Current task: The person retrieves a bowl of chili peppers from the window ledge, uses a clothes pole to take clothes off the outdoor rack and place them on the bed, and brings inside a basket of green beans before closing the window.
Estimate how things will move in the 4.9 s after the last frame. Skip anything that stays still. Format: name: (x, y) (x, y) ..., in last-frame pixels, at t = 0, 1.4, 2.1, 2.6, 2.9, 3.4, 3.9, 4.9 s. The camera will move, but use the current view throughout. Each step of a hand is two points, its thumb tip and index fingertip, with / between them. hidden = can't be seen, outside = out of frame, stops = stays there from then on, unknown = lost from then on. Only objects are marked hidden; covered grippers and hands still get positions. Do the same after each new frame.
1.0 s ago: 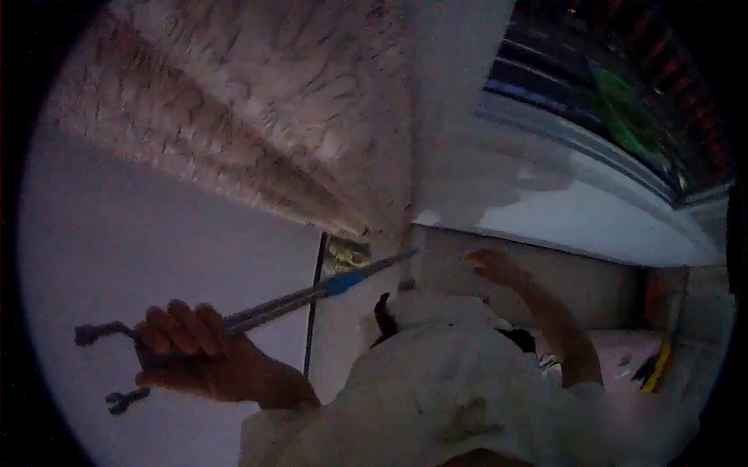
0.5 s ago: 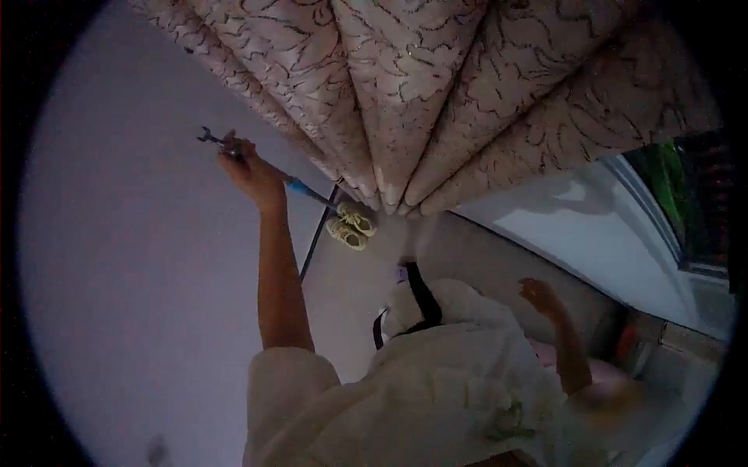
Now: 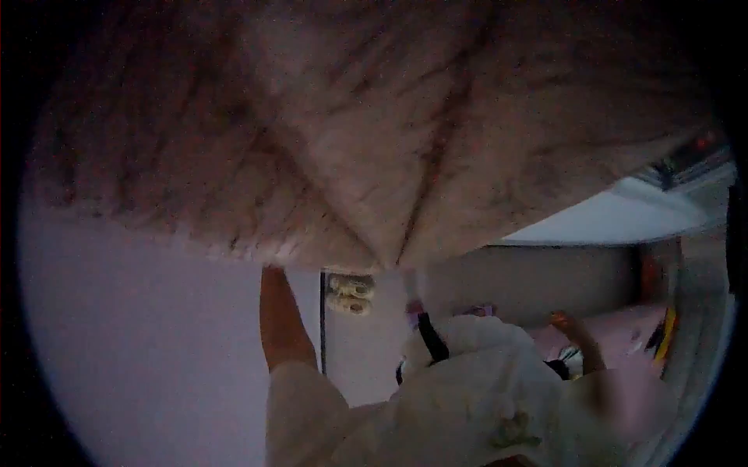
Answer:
green basket of long beans: (620, 115) (620, 115) (622, 123) (675, 204) (673, 272) (670, 297) (671, 293) (661, 291)
white-framed sliding window pane: hidden (723, 191) (723, 191) (723, 191) (716, 184) (709, 184) (704, 157) (698, 170)
right hand: (555, 325)/(554, 318) (618, 263)/(607, 251) (625, 146)/(624, 138) (673, 253)/(667, 249) (658, 326)/(655, 323) (651, 342)/(648, 341) (651, 343)/(650, 340) (653, 333)/(651, 330)

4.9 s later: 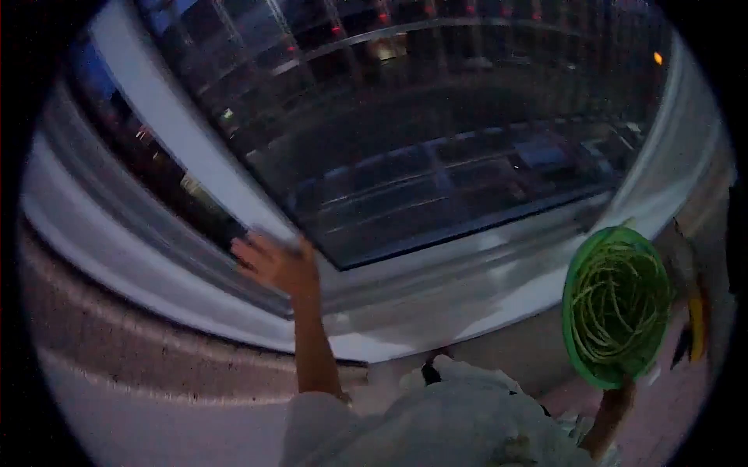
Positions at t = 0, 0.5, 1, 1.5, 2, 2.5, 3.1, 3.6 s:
green basket of long beans: (616, 307) (618, 286) (633, 277) (664, 332) (624, 394) outside hidden hidden
white-framed sliding window pane: (403, 123) (375, 124) hidden hidden hidden hidden hidden hidden
left hand: (296, 232)/(247, 234) (274, 244)/(221, 253) (280, 213)/(226, 216) (596, 274)/(600, 277) (581, 324)/(584, 333) (569, 435)/(575, 434) outside outside
right hand: (629, 369)/(628, 362) (639, 358)/(639, 349) (651, 366)/(649, 356) (644, 396)/(643, 386) (585, 439)/(583, 432) outside outside outside

